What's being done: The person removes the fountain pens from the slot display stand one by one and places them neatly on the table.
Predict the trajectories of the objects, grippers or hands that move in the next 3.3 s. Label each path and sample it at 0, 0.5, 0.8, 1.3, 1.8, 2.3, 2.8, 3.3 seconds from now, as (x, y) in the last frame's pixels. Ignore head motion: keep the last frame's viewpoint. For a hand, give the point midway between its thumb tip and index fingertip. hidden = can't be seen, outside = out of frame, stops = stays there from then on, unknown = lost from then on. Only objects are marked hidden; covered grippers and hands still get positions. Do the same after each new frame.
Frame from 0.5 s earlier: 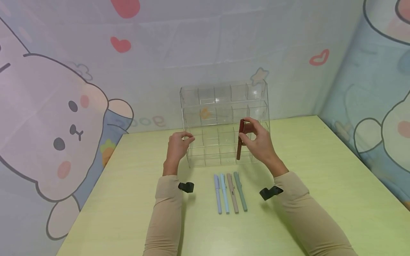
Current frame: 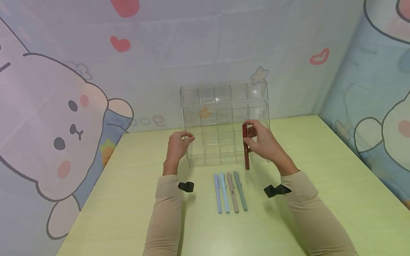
dark red fountain pen: (246, 147) (249, 163) (250, 171) (250, 182) (247, 190) (246, 191) (251, 191) (249, 191)
right hand: (239, 131) (240, 146) (239, 155) (239, 164) (238, 172) stops

